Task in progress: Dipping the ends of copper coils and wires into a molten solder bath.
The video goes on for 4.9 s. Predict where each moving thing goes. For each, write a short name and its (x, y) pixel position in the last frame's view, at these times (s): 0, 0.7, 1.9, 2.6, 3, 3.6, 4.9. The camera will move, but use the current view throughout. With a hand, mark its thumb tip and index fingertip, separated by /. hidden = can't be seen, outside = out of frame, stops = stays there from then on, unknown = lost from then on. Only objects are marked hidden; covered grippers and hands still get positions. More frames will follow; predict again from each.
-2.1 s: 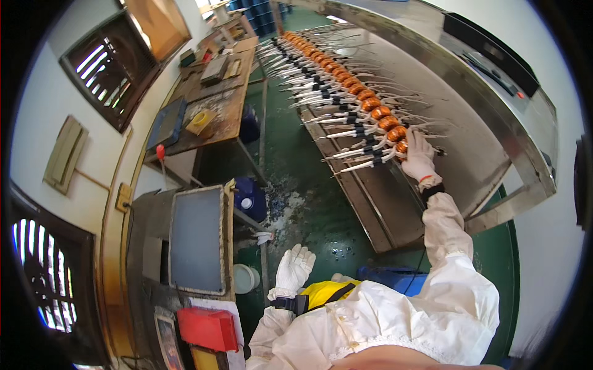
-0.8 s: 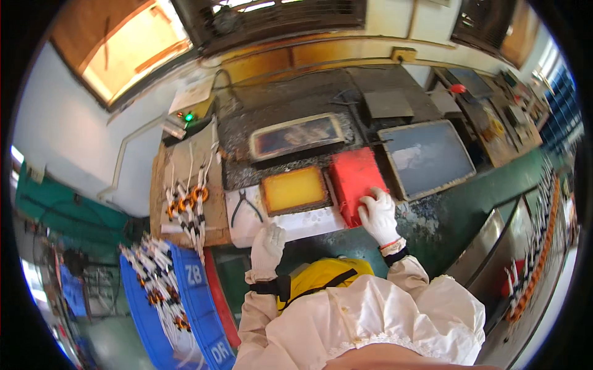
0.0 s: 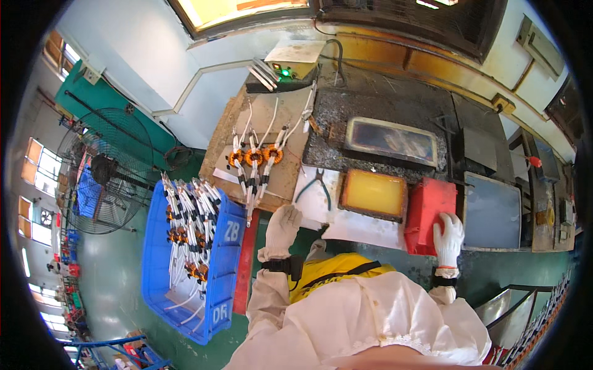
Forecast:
copper toroidal coil with white leads: (272, 154) (276, 154) (285, 171) (397, 242) (442, 226) stops
left hand: (280, 208)/(286, 207) (277, 170)/(273, 171) (284, 193)/(287, 191) (370, 249)/(370, 247) (423, 231)/(418, 233) (396, 180)/(394, 177) (392, 211)/(374, 213)
right hand: (439, 225)/(445, 215) (441, 233)/(452, 227) (367, 188)/(374, 170) (481, 240)/(479, 231) (471, 265)/(473, 259) (445, 225)/(446, 216) (446, 226)/(446, 213)

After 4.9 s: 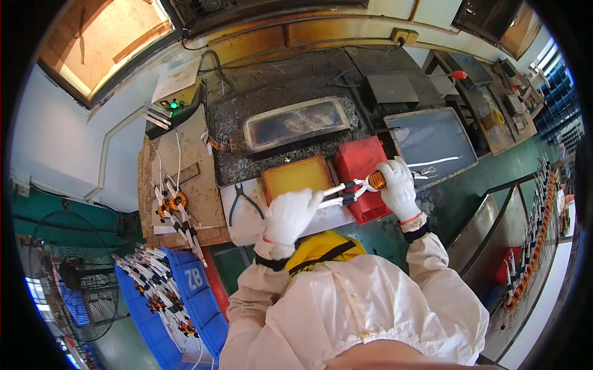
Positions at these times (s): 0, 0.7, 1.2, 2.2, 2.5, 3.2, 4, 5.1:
copper toroidal coil with white leads: (178, 201) (178, 201) (178, 201) (183, 199) (181, 200) (186, 216) (345, 178) (379, 158)
left hand: (319, 195)/(304, 204) (299, 190)/(293, 196) (244, 209)/(247, 212) (186, 202)/(182, 199) (194, 202)/(181, 201) (199, 226)/(187, 204) (328, 193)/(333, 163) (367, 183)/(364, 142)
right hand: (386, 180)/(379, 168) (385, 180)/(376, 168) (392, 181)/(385, 161) (404, 203)/(405, 177) (401, 199)/(404, 175) (311, 199)/(307, 173) (383, 177)/(382, 157) (377, 189)/(387, 165)

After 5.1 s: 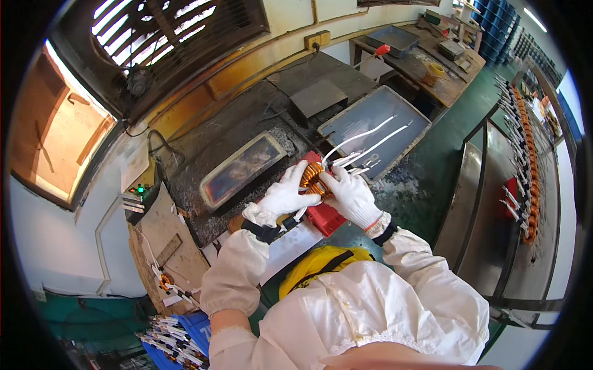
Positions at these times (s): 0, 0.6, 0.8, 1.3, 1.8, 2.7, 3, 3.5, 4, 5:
copper toroidal coil with white leads: (311, 174) (301, 180) (301, 180) (302, 181) (301, 180) (301, 180) (302, 180) (301, 180) (299, 180) (296, 180)
left hand: (317, 199)/(301, 163) (331, 244)/(324, 227) (300, 235)/(302, 228) (280, 222)/(275, 214) (288, 209)/(268, 195) (255, 217)/(274, 212) (312, 225)/(300, 215) (295, 195)/(288, 188) (300, 202)/(293, 197) (302, 199)/(298, 196)
right hand: (329, 200)/(326, 175) (320, 191)/(302, 166) stops

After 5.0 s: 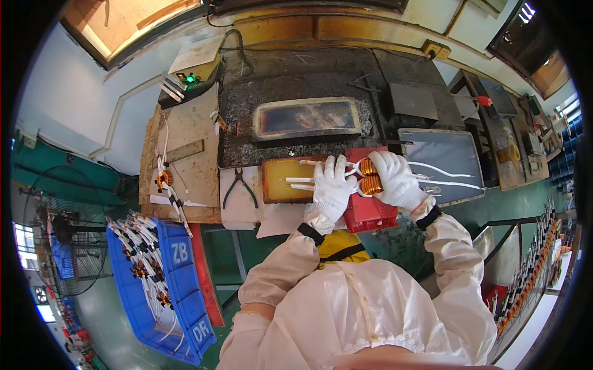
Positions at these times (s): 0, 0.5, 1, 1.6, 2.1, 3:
copper toroidal coil with white leads: (371, 185) (370, 185) (369, 185) (370, 185) (373, 184) (375, 160)
copper toroidal coil with white leads: (368, 167) (366, 168) (365, 168) (366, 168) (372, 166) (382, 145)
left hand: (351, 184)/(350, 178) (351, 185)/(349, 178) (351, 184)/(349, 178) (352, 186)/(350, 177) (354, 182)/(352, 175) (354, 161)/(362, 159)
right hand: (375, 186)/(374, 156) (375, 187)/(372, 156) (372, 186)/(370, 157) (375, 187)/(371, 157) (377, 185)/(377, 156) (376, 165)/(386, 136)

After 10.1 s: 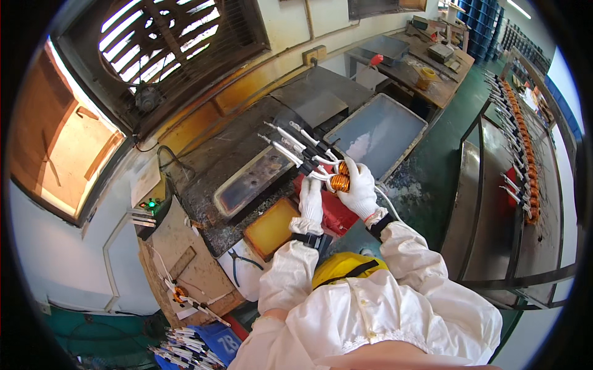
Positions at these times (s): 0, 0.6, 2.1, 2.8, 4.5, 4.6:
copper toroidal coil with white leads: (340, 183) (340, 187) (343, 191) (355, 180) stops
copper toroidal coil with white leads: (344, 169) (346, 174) (349, 177) (359, 169) stops
left hand: (317, 177)/(320, 173) (331, 207)/(322, 188) (345, 263)/(343, 251) (270, 280)/(260, 273) (265, 277)/(258, 270) (265, 277)/(257, 270)
right hand: (340, 186)/(349, 159) (334, 187)/(350, 164) (340, 192)/(353, 167) (353, 184)/(364, 159) stops

